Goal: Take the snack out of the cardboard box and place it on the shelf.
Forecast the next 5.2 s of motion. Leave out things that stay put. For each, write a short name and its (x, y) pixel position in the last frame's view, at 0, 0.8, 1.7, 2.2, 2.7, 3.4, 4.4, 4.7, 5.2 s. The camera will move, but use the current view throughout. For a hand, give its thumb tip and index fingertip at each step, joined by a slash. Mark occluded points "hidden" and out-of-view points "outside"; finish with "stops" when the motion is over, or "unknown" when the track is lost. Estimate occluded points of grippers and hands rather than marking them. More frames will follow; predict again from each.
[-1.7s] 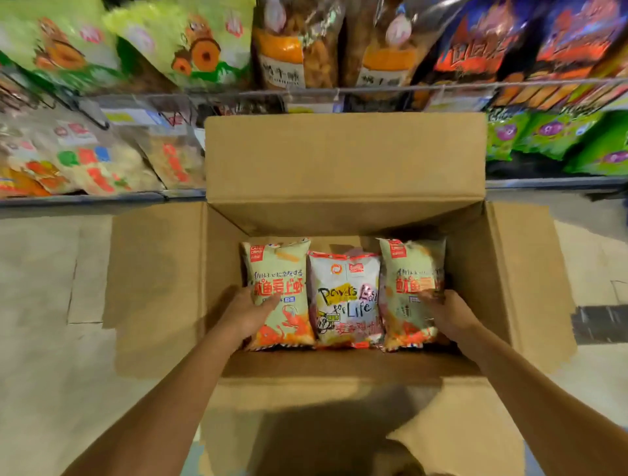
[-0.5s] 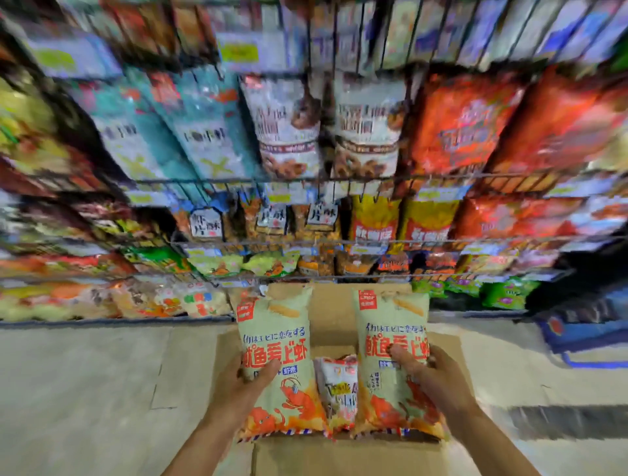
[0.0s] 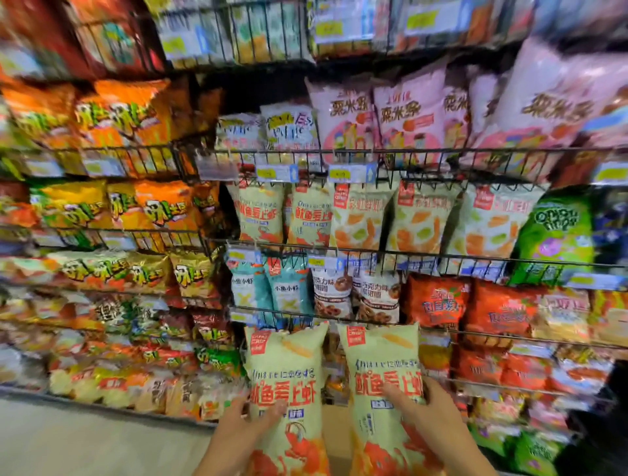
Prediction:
pale green squid snack bag: (286, 404) (203, 300) (212, 199) (235, 210) (241, 214) (245, 217) (237, 212) stops
pale green squid snack bag: (388, 400) (268, 296) (283, 243) (282, 244) (274, 249) (275, 251) (265, 226) (270, 193) (283, 200)
left hand: (293, 402)/(269, 395) (202, 300)/(199, 294) (220, 218)/(198, 188) (236, 230)/(226, 206) (240, 231)/(236, 212) (245, 229)/(251, 220) (263, 244)/(246, 205) (266, 210)/(247, 176) (269, 202)/(263, 184)
right hand: (381, 387)/(398, 380) (266, 284)/(295, 283) (270, 249)/(312, 243) (275, 252)/(310, 240) (272, 255)/(302, 244) (277, 254)/(299, 242) (261, 226)/(301, 214) (272, 206)/(300, 186) (288, 218)/(310, 193)

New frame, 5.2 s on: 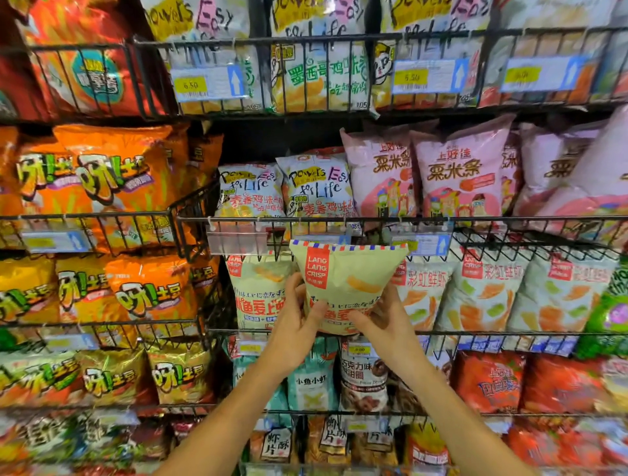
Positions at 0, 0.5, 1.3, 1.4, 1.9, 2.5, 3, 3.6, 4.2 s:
left hand: (330, 295)/(312, 266) (329, 298)/(311, 267) (327, 296)/(325, 280) (327, 291)/(323, 280) (321, 281)/(309, 280) (321, 301)/(321, 309) outside/(316, 465) outside outside
right hand: (347, 311)/(368, 274) (349, 301)/(364, 272) (348, 296)/(358, 288) (347, 290)/(356, 295) (342, 280)/(352, 295) (349, 303)/(361, 323) outside/(403, 460) outside outside

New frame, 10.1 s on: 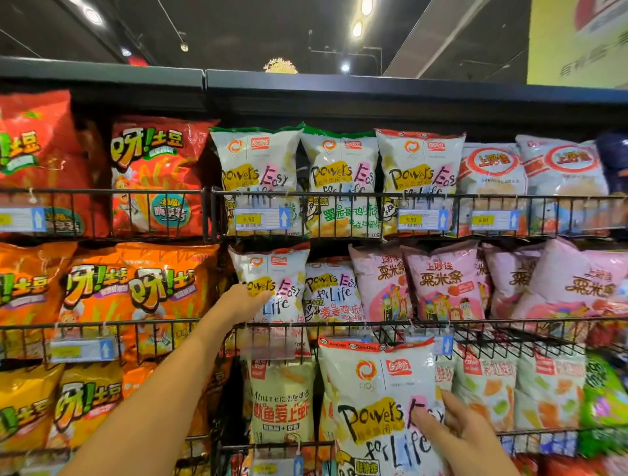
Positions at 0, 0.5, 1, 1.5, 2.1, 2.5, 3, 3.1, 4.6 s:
white Powers Easy Life snack bag: (385, 420) (384, 415) (374, 331) (359, 250) (347, 286) (342, 292) (348, 294) (347, 300) (347, 300)
left hand: (270, 290)/(245, 304) (260, 302)/(247, 294) (375, 338)/(324, 284) (353, 265)/(322, 222) (346, 298)/(323, 265) (340, 298)/(317, 279) (334, 309)/(323, 288) (342, 325)/(332, 303) outside
right hand: (409, 419)/(409, 390) (400, 405)/(409, 378) (397, 316)/(404, 293) (380, 253)/(386, 235) (364, 285)/(369, 276) (358, 286)/(368, 282) (377, 303)/(394, 314) (388, 321)/(400, 325) outside

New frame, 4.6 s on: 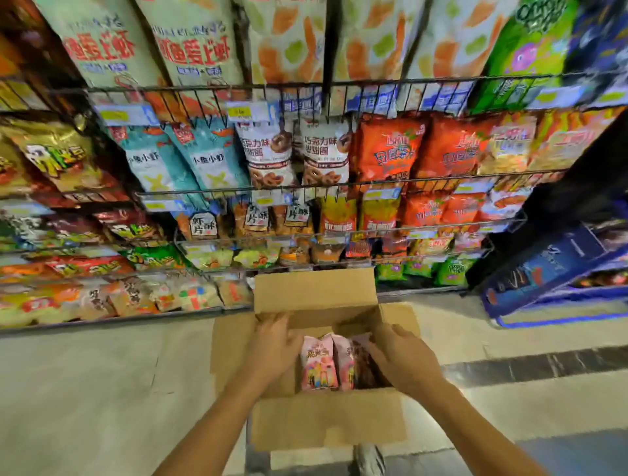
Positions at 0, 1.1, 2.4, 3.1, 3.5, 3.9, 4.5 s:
pink corn stick snack bag: (319, 363) (319, 361) (319, 247) outside hidden hidden hidden
pink corn stick snack bag: (351, 361) (354, 362) (415, 234) (505, 44) hidden hidden hidden
left hand: (304, 332)/(295, 319) (322, 360)/(310, 355) (323, 238)/(282, 225) outside unknown
right hand: (367, 339)/(370, 333) (355, 354)/(368, 356) (416, 221)/(421, 226) (519, 19)/(513, 39) unknown

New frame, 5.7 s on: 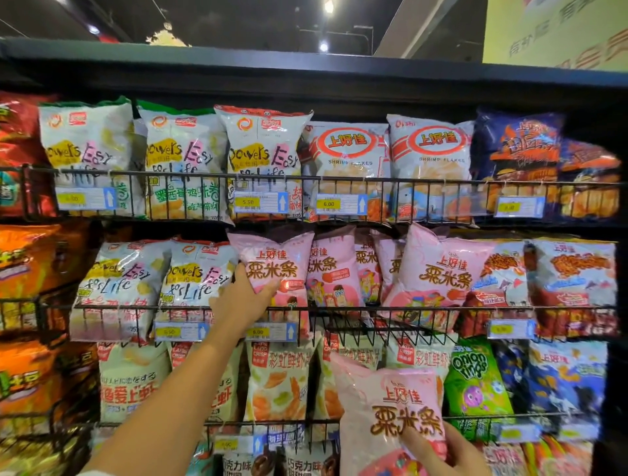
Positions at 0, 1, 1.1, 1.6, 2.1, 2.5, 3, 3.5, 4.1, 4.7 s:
pink corn stick snack bag: hidden (384, 288) (383, 269) (366, 260) (352, 269) (348, 268) (352, 278) (352, 279) stops

